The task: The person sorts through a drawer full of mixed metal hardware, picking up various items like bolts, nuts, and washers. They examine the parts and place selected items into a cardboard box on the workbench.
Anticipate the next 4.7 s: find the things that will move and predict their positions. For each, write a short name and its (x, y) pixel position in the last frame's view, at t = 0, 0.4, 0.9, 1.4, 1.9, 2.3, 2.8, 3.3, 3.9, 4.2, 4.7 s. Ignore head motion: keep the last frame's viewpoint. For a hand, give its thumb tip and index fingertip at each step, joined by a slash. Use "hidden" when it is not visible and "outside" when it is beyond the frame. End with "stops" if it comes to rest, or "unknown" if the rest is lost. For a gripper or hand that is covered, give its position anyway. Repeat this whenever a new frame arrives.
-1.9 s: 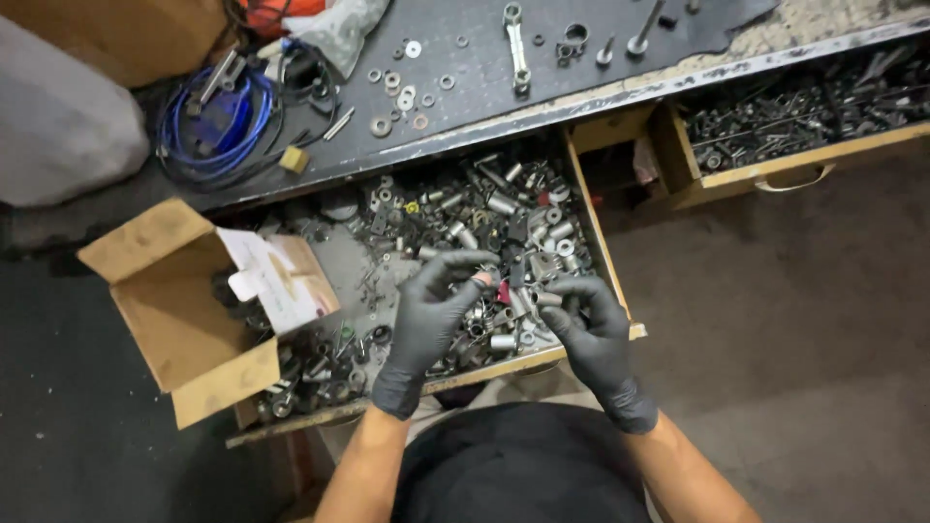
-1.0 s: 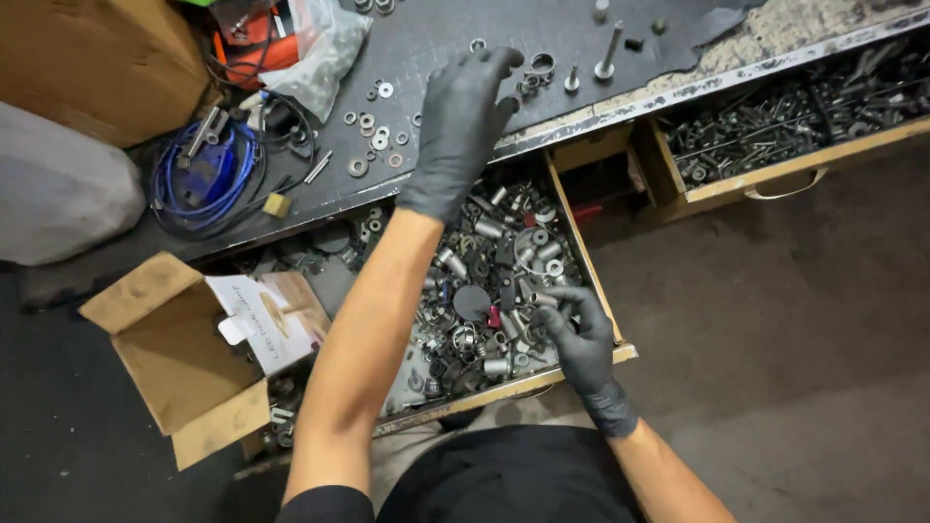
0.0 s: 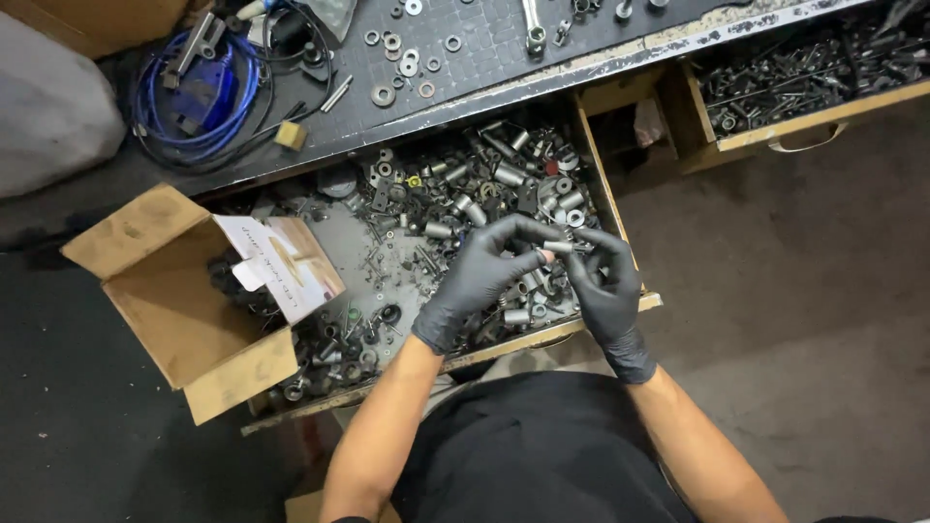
small metal bracket with hole: hidden hidden hidden hidden hidden hidden hidden hidden (425, 265) (412, 291) (426, 314)
left hand: (563, 257)/(563, 230) (535, 264)/(537, 234) (402, 318)/(399, 289) (474, 319)/(469, 288) (532, 269)/(531, 246) (518, 271)/(510, 228) (437, 301)/(436, 275) (444, 290)/(444, 260) (429, 277)/(425, 254) (408, 293)/(413, 281) (409, 310)/(412, 329)
right hand: (569, 250)/(585, 230) (580, 245)/(590, 220) (607, 242)/(587, 217) (557, 226)/(497, 229) (532, 266)/(514, 231) (716, 45)/(749, 2) (720, 51)/(749, 0) (533, 224)/(518, 214) (538, 219)/(521, 207) (473, 281)/(463, 247) (434, 319)/(425, 301)

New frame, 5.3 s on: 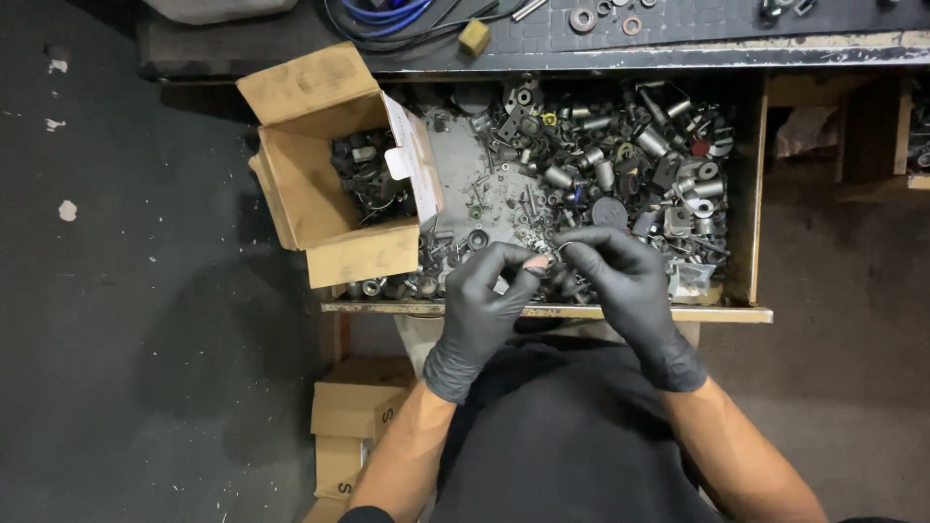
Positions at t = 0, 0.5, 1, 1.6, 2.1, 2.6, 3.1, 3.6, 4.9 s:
small metal bracket with hole: (554, 254) (558, 275) (378, 244) hidden hidden hidden hidden hidden hidden
left hand: (543, 254)/(535, 263) (551, 265)/(545, 275) (361, 237)/(358, 231) (496, 296)/(497, 280) (498, 253)/(491, 217) (467, 298)/(460, 272) (468, 264)/(463, 251) (462, 275)/(457, 268) (503, 294)/(512, 281)
right hand: (560, 252)/(554, 234) (566, 295)/(556, 254) (397, 257)/(392, 234) (480, 160)/(463, 134) (540, 198)/(529, 182) (548, 197)/(534, 185) (547, 198)/(535, 185) (545, 197)/(534, 185) (542, 207)/(530, 196)

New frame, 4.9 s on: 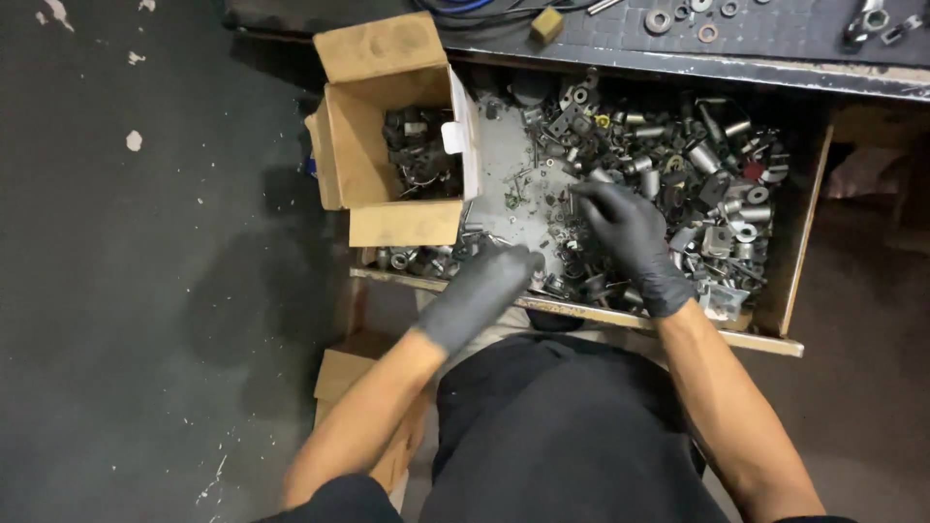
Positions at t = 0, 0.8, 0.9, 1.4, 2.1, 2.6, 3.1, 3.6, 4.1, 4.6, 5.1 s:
thin wire ring clamp: hidden hidden hidden hidden (409, 169) (400, 125) hidden hidden hidden hidden hidden
left hand: (528, 284)/(539, 273) (532, 275)/(531, 260) (534, 272)/(533, 258) (556, 234)/(549, 226) (399, 163)/(404, 154) (372, 131)/(396, 100) (462, 262)/(466, 254) (469, 247)/(463, 234) (542, 270)/(558, 234) (544, 260)/(545, 244) (531, 286)/(527, 261)
right hand: (580, 204)/(570, 191) (583, 201)/(571, 187) (580, 206)/(569, 192) (553, 239)/(553, 232) outside/(775, 8) (693, 92)/(681, 96) (702, 159)/(688, 145) (563, 267)/(555, 259) (604, 278)/(609, 252) (617, 263)/(610, 246) (583, 265)/(584, 250)

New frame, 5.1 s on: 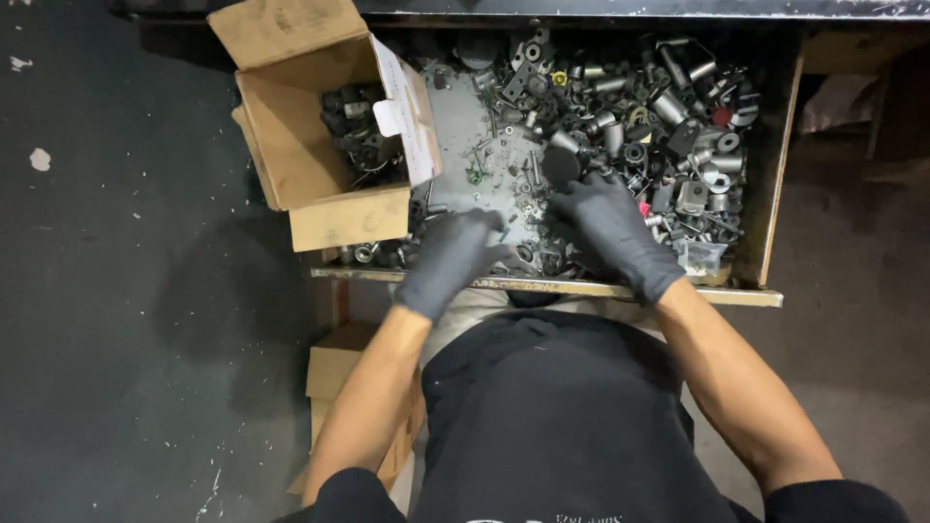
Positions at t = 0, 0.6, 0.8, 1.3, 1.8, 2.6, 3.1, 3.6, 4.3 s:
left hand: (507, 261)/(500, 235) (495, 267)/(509, 225) (486, 264)/(498, 226) (394, 237)/(383, 231) (435, 251)/(419, 227) (525, 242)/(522, 219) (539, 232)/(554, 214) (539, 247)/(539, 230) (530, 228)/(537, 217)
right hand: (558, 233)/(557, 218) (560, 199)/(549, 181) (553, 196)/(547, 174) (508, 194)/(497, 174) (531, 226)/(533, 209) outside (863, 55)/(858, 43) (613, 163)/(608, 149) (616, 186)/(606, 168)

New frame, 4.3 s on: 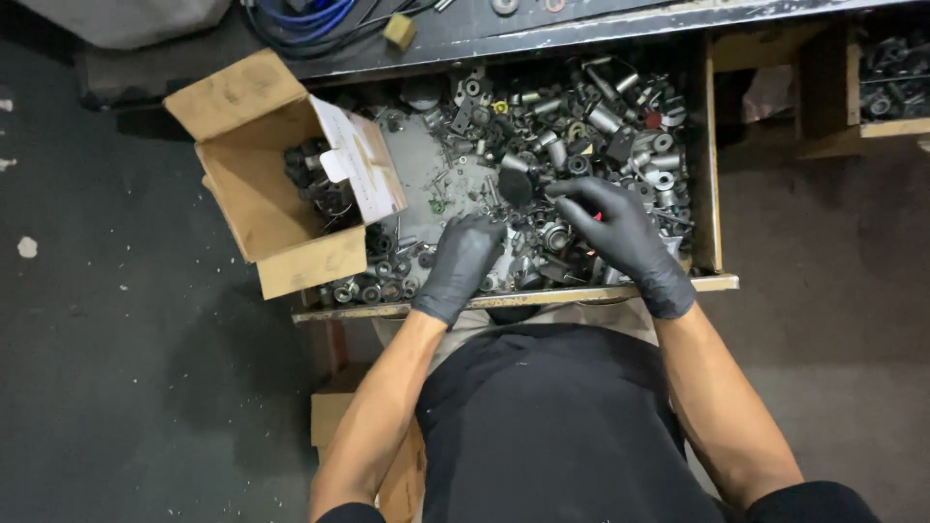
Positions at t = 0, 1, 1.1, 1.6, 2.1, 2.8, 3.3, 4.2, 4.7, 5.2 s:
short silver bolt: hidden hidden hidden (532, 250) (543, 255) (550, 232) (559, 231) (539, 253) (544, 253) (560, 233)
dark round bushing: hidden (516, 226) (508, 228) (511, 246) (530, 248) (523, 231) (536, 239) hidden hidden hidden
left hand: (499, 252)/(504, 240) (497, 222)/(527, 206) (489, 227)/(516, 208) (496, 239)/(502, 220) (524, 231)/(531, 231) (521, 221)/(524, 208) (542, 237)/(542, 212) (522, 215)/(541, 194) (530, 208)/(557, 201) (556, 202)/(560, 229)
right hand: (556, 205)/(544, 190) outside outside (525, 257)/(535, 244) (548, 264)/(548, 251) (550, 243)/(553, 224) (552, 238)/(555, 220) (535, 261)/(542, 241) (539, 259)/(543, 242) (565, 234)/(561, 223)

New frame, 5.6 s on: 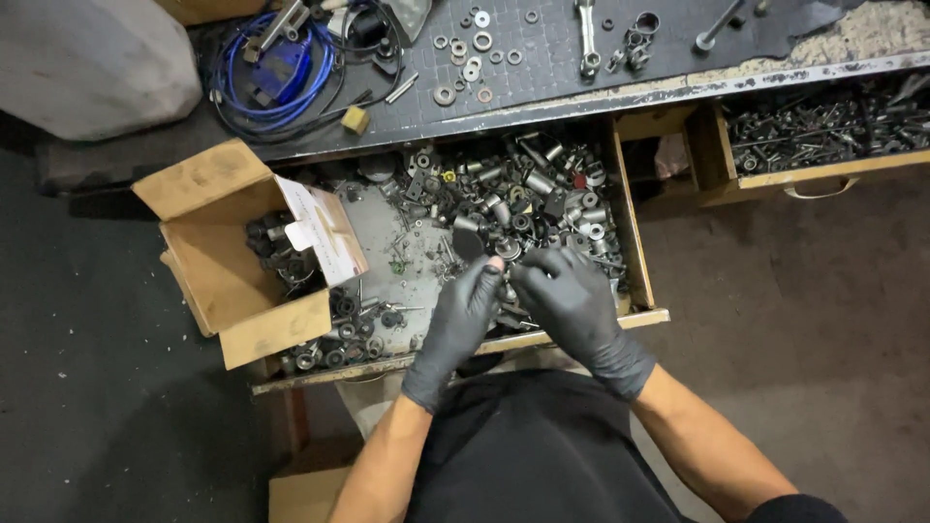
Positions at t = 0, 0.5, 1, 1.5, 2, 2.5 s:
short silver bolt: (557, 210) (622, 125) (689, 37) (678, 47) stops
dark round bushing: hidden hidden hidden (530, 258) (619, 203) (850, 10)
left hand: (499, 261)/(505, 288) (493, 237)/(502, 277) (479, 242)/(497, 264) (512, 247)/(535, 268) (575, 256)/(595, 247) (777, 98)/(799, 75)
right hand: (515, 271)/(518, 279) (540, 235)/(549, 248) (677, 45)/(688, 38) (539, 258)/(540, 222) (614, 225)/(616, 200) (847, 22)/outside

